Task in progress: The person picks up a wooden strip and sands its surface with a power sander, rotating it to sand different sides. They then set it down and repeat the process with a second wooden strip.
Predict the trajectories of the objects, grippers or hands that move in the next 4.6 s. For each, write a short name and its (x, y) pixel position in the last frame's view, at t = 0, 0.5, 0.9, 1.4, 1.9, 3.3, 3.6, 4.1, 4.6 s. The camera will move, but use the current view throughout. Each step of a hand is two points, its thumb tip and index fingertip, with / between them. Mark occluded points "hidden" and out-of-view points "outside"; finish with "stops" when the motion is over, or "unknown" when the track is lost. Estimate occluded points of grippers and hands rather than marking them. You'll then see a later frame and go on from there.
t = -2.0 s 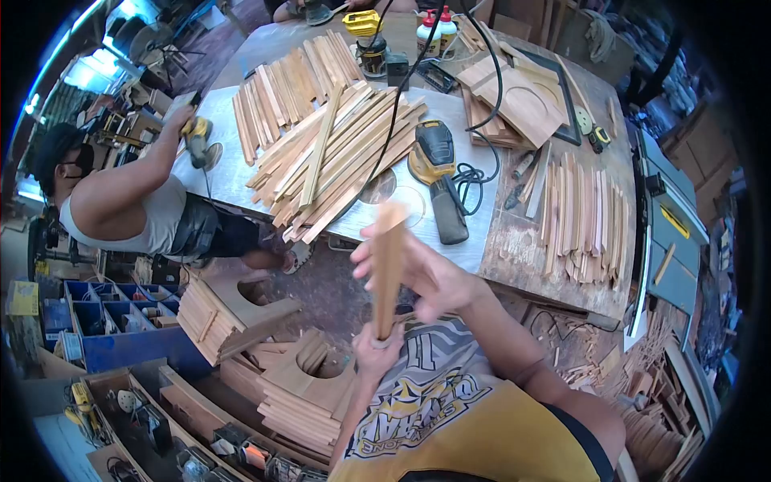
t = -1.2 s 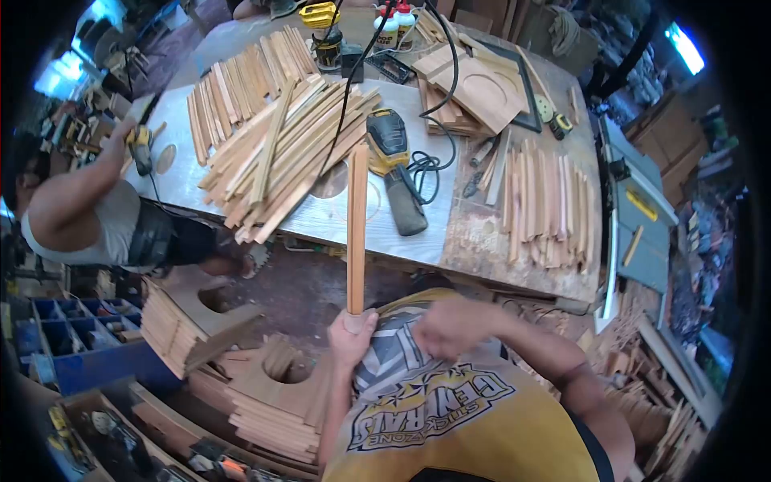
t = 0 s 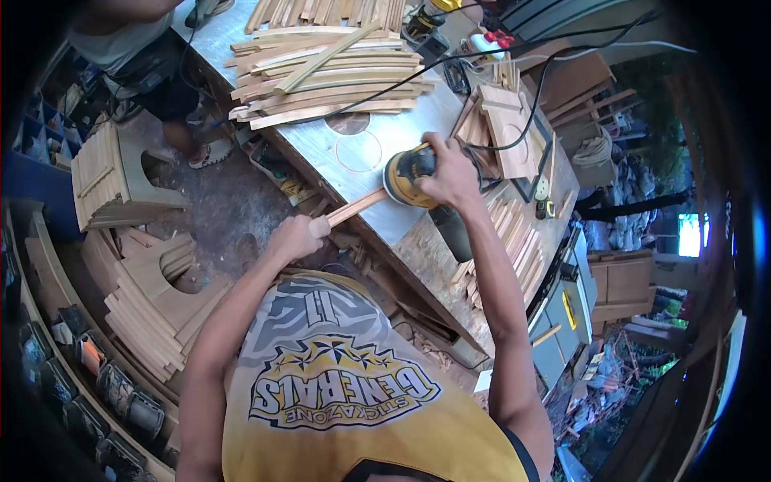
grooved wooden strip: (371, 200) (338, 209) (347, 200) (338, 201) (348, 202) (335, 209) (342, 205) (346, 203) (336, 215)
yellow and black power sander: (419, 178) (364, 196) (378, 195) (361, 194) (378, 180) (432, 163) (394, 176) (407, 169) (382, 172)
folded piece of sandpaper: (319, 227) (323, 212) (329, 206) (328, 204) (326, 212) (284, 244) (304, 225) (305, 222) (304, 231)
left hand: (320, 239)/(310, 231) (316, 224)/(306, 217) (321, 218)/(312, 209) (317, 215)/(312, 208) (316, 222)/(310, 216) (281, 248)/(272, 246) (295, 233)/(287, 229) (300, 229)/(288, 226) (301, 237)/(290, 234)
right hand: (422, 177)/(425, 136) (363, 199)/(364, 166) (375, 193)/(379, 164) (360, 192)/(358, 164) (376, 175)/(381, 148) (431, 152)/(441, 128) (389, 168)/(396, 142) (403, 164)/(409, 136) (377, 177)/(378, 140)

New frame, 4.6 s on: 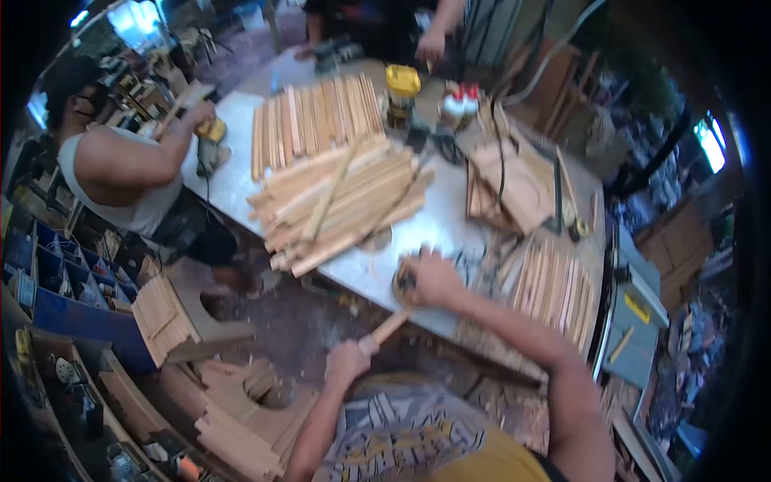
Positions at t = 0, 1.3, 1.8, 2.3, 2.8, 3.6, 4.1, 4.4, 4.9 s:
grooved wooden strip: (390, 325) (368, 322) (371, 298) (368, 289) (369, 288) (365, 312) (361, 339) (342, 278) (410, 261)
yellow and black power sander: (414, 282) (440, 247) (445, 251) (444, 244) (449, 242) (441, 243) (451, 237) stops
folded piece of sandpaper: (367, 346) (308, 387) (304, 378) (310, 374) (316, 371) (335, 373) (315, 367) (292, 364) (375, 352)
left hand: (366, 352)/(356, 352) (319, 378)/(309, 378) (315, 366)/(305, 367) (322, 362)/(311, 360) (328, 362)/(316, 360) (342, 377)/(330, 377) (320, 370)/(303, 365) (303, 360)/(303, 359) (376, 352)/(365, 327)
right hand: (411, 288)/(401, 256) (424, 240)/(431, 212) (426, 235)/(436, 210) (430, 231)/(441, 204) (438, 231)/(446, 200) (429, 232)/(437, 201) (401, 323)/(404, 307) (399, 319)/(394, 320) (375, 339)/(370, 328)

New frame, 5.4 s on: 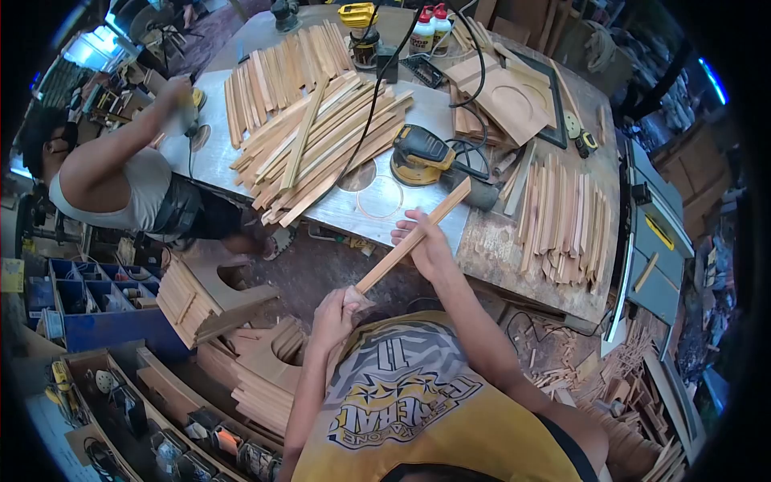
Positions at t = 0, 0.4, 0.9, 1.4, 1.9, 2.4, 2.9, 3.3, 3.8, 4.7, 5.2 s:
grooved wooden strip: (412, 239) (410, 226) (389, 226) (378, 255) (373, 258) (390, 226) (395, 218) (350, 238) (366, 247) (382, 239) (383, 243)
yellow and black power sander: (426, 158) (426, 158) (426, 158) (426, 158) (426, 158) (426, 158) (426, 158) (420, 160) (424, 160) (405, 194) (410, 197)
folded piece of sandpaper: (355, 300) (365, 298) (355, 297) (349, 299) (327, 291) (367, 298) (366, 286) (342, 298) (345, 281) (372, 250) (371, 255)
left hand: (356, 300)/(350, 287) (352, 287)/(346, 272) (350, 288)/(352, 269) (347, 290)/(342, 269) (340, 303)/(320, 271) (347, 295)/(349, 273) (368, 283)/(360, 280) (353, 290)/(344, 290) (356, 288)/(340, 286) (362, 261)/(358, 256) (362, 264)/(356, 259)
right hand: (411, 210)/(403, 215) (412, 190)/(413, 216) (378, 190)/(385, 218) (383, 190)/(384, 221) (368, 193)/(377, 218) (380, 191)/(386, 213) (382, 190)/(388, 214) (382, 156)/(401, 122) (413, 155)/(402, 116) (400, 193)/(394, 163) (405, 192)/(397, 166)

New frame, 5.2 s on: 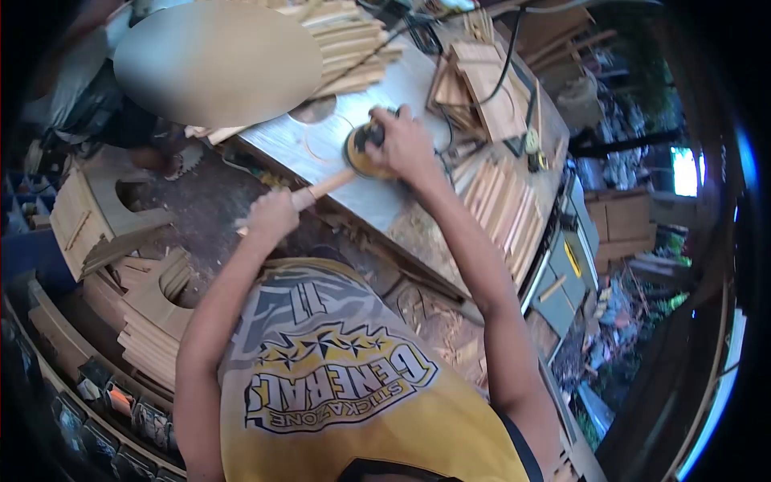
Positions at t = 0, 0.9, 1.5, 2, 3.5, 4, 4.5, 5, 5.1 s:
grooved wooden strip: (319, 189) (311, 191) (308, 208) (303, 206) (286, 209) (318, 155) (346, 125) (286, 87) (284, 59)
yellow and black power sander: (375, 149) (367, 149) (385, 139) (386, 136) (401, 119) (397, 132) stops
folded piece of sandpaper: (302, 199) (296, 204) (286, 235) (277, 235) (233, 278) (257, 260) (304, 248) (278, 185) (255, 144)
left hand: (290, 208)/(284, 200) (284, 216)/(279, 208) (276, 249)/(267, 240) (269, 245)/(262, 237) (246, 262)/(231, 261) (266, 242)/(251, 247) (318, 231)/(302, 230) (300, 185)/(274, 187) (274, 150)/(248, 152)
right hand: (371, 143)/(374, 113) (363, 146)/(367, 117) (377, 128)/(384, 101) (381, 123)/(387, 95) (394, 100)/(403, 75) (389, 117)/(394, 86) (383, 124)/(392, 95) (386, 121)/(395, 95) (385, 119)/(395, 89)

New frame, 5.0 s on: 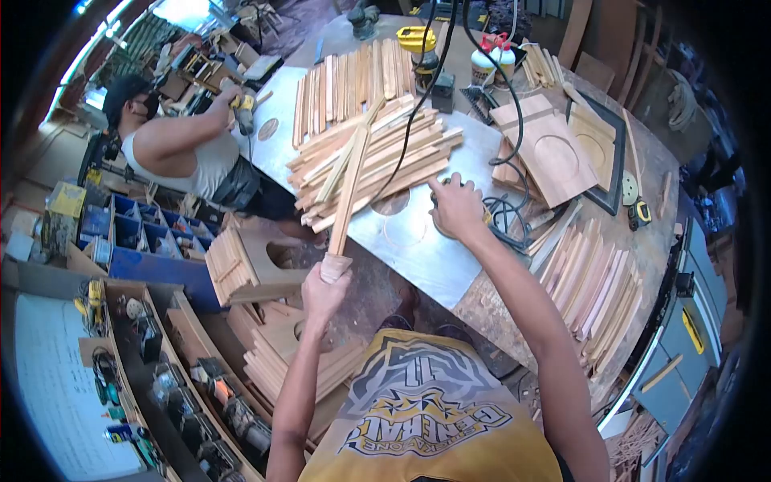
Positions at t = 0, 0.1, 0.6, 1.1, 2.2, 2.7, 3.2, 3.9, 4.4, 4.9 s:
grooved wooden strip: (348, 193) (346, 170) (378, 164) stops
yellow and black power sander: (455, 217) (455, 217) (454, 190) (447, 186) (447, 193) (451, 185) (452, 190) stops
folded piece of sandpaper: (335, 268) (322, 239) (324, 146) (327, 104) (295, 162) (289, 222) (268, 209) (340, 245) (436, 262) (449, 301)
grooved wooden strip: hidden hidden hidden (321, 75) (295, 81) (286, 100) (299, 77) (445, 183) (511, 227) (519, 220)
left hand: (348, 268)/(334, 268) (334, 243)/(320, 243) (329, 149)/(321, 143) (329, 105)/(320, 108) (278, 131)/(294, 122) (274, 193)/(293, 182) (287, 200)/(298, 191) (352, 248)/(352, 245) (439, 258)/(458, 246) (441, 297)/(458, 285)
right hand: (434, 209)/(436, 184) (433, 207)/(436, 179) (439, 176)/(450, 155) (430, 166)/(449, 148) (430, 186)/(446, 154) (437, 179)/(449, 145) (438, 185)/(450, 149) (457, 159)/(449, 160) (505, 190)/(498, 209) (500, 200)/(501, 212)

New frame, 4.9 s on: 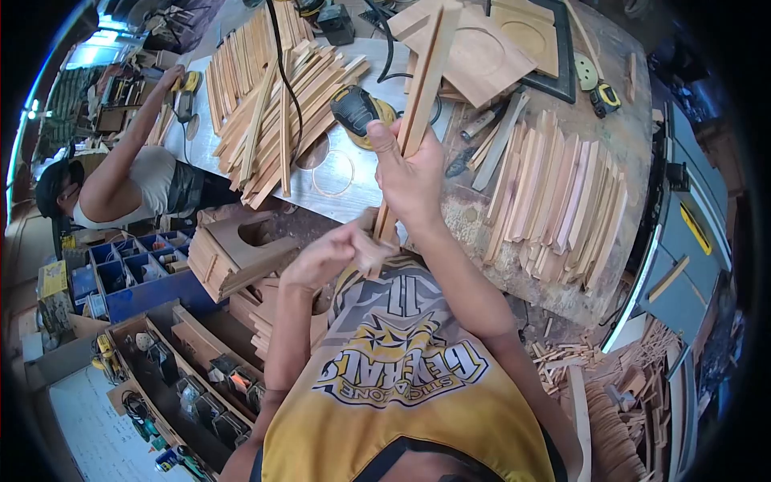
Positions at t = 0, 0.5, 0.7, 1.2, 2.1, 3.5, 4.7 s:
yellow and black power sander: (366, 118) (366, 118) (366, 118) (366, 118) (370, 124) (323, 167) (325, 179)
folded piece of sandpaper: (369, 247) (346, 233) (323, 236) (283, 236) (320, 242) (320, 221) (317, 220)
grooved wooden strip: (412, 135) (384, 142) (343, 157) (275, 181) (319, 174) (324, 201) (319, 207)
left hand: (348, 249)/(381, 225) (358, 237)/(353, 220) (333, 240)/(321, 222) (281, 249)/(292, 233) (336, 247)/(332, 245) (315, 230)/(311, 230) (314, 230)/(311, 228)
right hand: (369, 121)/(387, 132) (350, 132)/(357, 146) (321, 146)/(330, 155) (286, 153)/(295, 166) (358, 113)/(350, 72) (306, 184)/(300, 145) (308, 187)/(298, 148)

